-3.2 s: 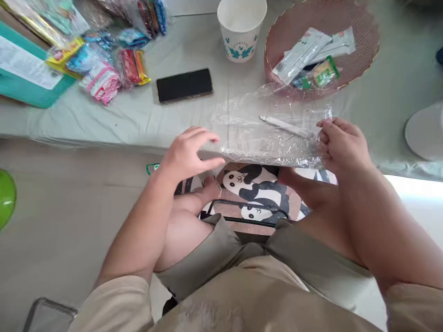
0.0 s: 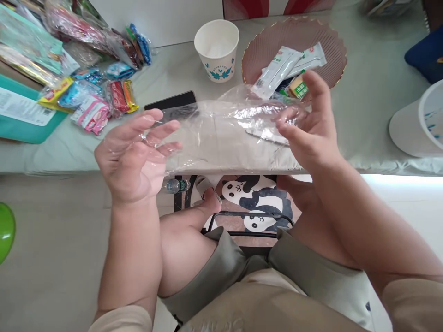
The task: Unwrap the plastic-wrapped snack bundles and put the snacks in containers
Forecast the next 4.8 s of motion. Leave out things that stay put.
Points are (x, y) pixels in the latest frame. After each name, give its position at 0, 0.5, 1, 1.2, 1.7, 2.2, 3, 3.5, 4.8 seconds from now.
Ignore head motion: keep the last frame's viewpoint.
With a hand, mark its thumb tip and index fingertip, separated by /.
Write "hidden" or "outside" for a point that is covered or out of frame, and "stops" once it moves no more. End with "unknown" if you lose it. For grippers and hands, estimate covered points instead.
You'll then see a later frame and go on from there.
clear plastic wrap sheet: (225, 129) (235, 147) (251, 134) (249, 138) (246, 140) (240, 139) (232, 140) (220, 144) (240, 138)
left hand: (155, 142)/(152, 120) (136, 152)/(130, 107) (204, 118)/(202, 114) (202, 119)/(200, 114) (198, 118)/(201, 118) (201, 123)/(200, 121) (188, 119)/(182, 123) (196, 135)/(171, 112) (224, 139)/(230, 129)
right hand: (271, 124)/(287, 81) (320, 122)/(325, 104) (297, 124)/(303, 109) (303, 123)/(307, 109) (268, 156)/(263, 146) (276, 145)/(272, 148) (265, 134)/(255, 124) (227, 139)/(220, 101) (253, 137)/(246, 124)

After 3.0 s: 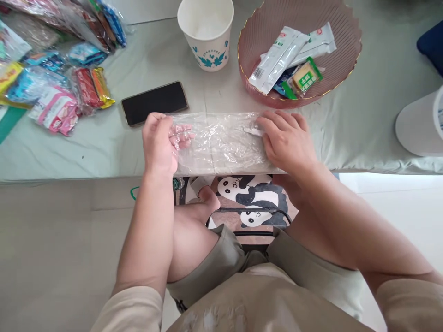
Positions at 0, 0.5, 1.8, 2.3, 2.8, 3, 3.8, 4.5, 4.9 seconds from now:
clear plastic wrap sheet: (228, 141) (215, 150) (236, 140) (239, 150) (232, 154) (233, 151) (242, 129) (234, 132) (231, 142)
left hand: (175, 118)/(168, 123) (186, 141)/(152, 113) (219, 142)/(226, 130) (219, 137)/(225, 140) (219, 134)/(218, 122) (216, 138)/(210, 115) (227, 140)/(223, 136) (214, 137)/(212, 132) (207, 128)/(210, 137)
right hand: (265, 134)/(253, 122) (223, 143)/(213, 97) (252, 139)/(243, 123) (257, 138)/(256, 142) (259, 138)/(253, 148) (274, 132)/(267, 116) (252, 138)/(254, 144) (258, 133)/(250, 123) (261, 131)/(264, 142)

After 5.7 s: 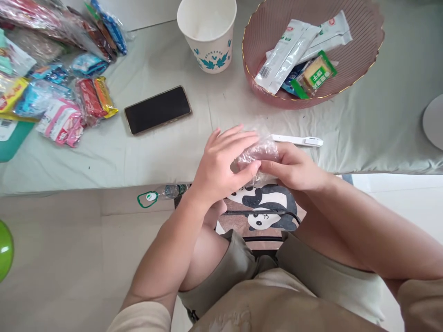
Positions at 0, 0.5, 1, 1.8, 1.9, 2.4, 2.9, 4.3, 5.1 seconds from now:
clear plastic wrap sheet: (258, 153) (250, 152) (265, 29) hidden hidden hidden (208, 28) stops
bunch of red and yellow snack bars: (96, 98) (96, 98) (96, 98) (96, 98) (96, 98) (42, 44) (211, 134) (194, 119) (222, 129)
clear plastic wrap sheet: (92, 98) (92, 98) (92, 98) (92, 98) (92, 98) (36, 45) (212, 132) (198, 117) (226, 134)
white utility knife: (296, 140) (296, 140) (296, 140) (296, 140) (296, 140) (296, 140) hidden (245, 170) (262, 138)
left hand: (256, 164)/(263, 147) (248, 151)/(247, 134) (231, 132)/(226, 132) (139, 114)/(156, 132) (147, 119)/(155, 139) (110, 123)/(125, 147) (189, 116)/(215, 118) (185, 119)/(150, 85) (214, 132)/(189, 91)
right hand: (251, 166)/(252, 173) (250, 152)/(257, 148) (268, 66)/(282, 44) (91, 50)/(95, 39) (72, 94)/(82, 82) (73, 92)/(65, 60) (245, 142)/(248, 151) (237, 170)/(253, 190) (242, 175)/(235, 181)

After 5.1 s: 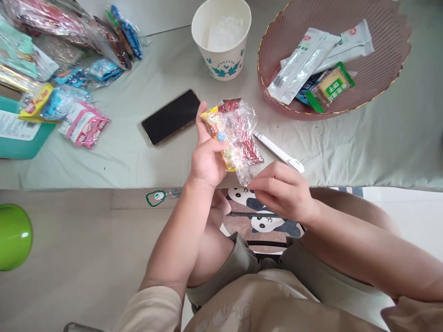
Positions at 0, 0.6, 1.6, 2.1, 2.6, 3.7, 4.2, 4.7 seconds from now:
bunch of red and yellow snack bars: (233, 136) (246, 166) (239, 141) (224, 140) (237, 148) (247, 153) (263, 144) (285, 120)
clear plastic wrap sheet: (238, 143) (241, 179) (245, 124) (235, 153) (245, 145) (229, 158) (175, 141) (172, 152)
left hand: (227, 140)/(203, 97) (250, 165)/(254, 123) (241, 140)/(238, 122) (204, 132)/(214, 115) (229, 138)/(237, 120) (208, 167)/(214, 107) (164, 156)/(171, 101) (159, 146)/(165, 99)
right hand: (253, 185)/(247, 191) (283, 151)/(276, 155) (243, 174)/(255, 171) (293, 141)/(300, 144) (245, 161)/(243, 143) (229, 160)/(248, 119) (257, 154)/(269, 114) unknown

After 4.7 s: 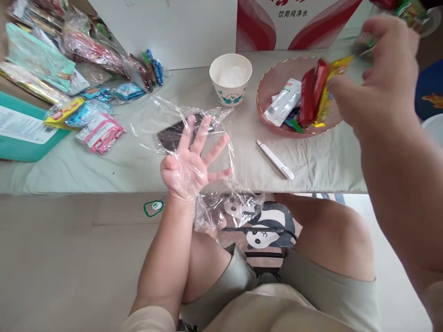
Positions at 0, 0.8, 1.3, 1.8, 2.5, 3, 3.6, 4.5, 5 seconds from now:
bunch of red and yellow snack bars: (278, 137) (313, 95) stops
clear plastic wrap sheet: (197, 152) (254, 169) (270, 152) (286, 158) (252, 183) (237, 186) (219, 176) (236, 164) (249, 153)
left hand: (185, 148)/(190, 116) (233, 166)/(225, 148) (237, 167)/(220, 146) (221, 184)/(215, 162) (198, 201)/(195, 189) (211, 161)/(214, 147) (183, 154)/(180, 140) (187, 157)/(182, 145) (206, 136)/(188, 126)

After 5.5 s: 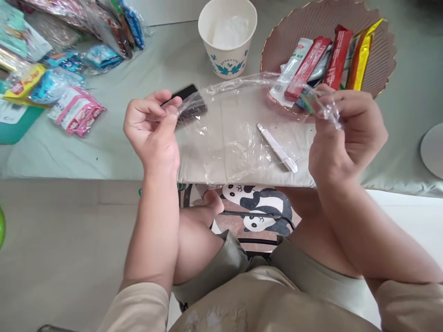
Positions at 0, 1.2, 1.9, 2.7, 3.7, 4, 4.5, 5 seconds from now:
clear plastic wrap sheet: (242, 125) (252, 156) (244, 151) (271, 154) (265, 154) (264, 151) (266, 153) (250, 152)
left hand: (181, 99)/(165, 114) (211, 124)/(200, 110) (188, 124)/(170, 132) (196, 133)/(176, 132) (203, 129)/(192, 136) (218, 152)/(204, 142) (211, 158)/(220, 159) (209, 159)/(218, 160)
right hand: (322, 119)/(308, 120) (311, 196)/(313, 182) (283, 146)/(296, 138) (323, 128)/(320, 128) (301, 158)/(320, 144) (317, 148)/(315, 155) (325, 156)/(311, 157) (274, 144)/(261, 129)

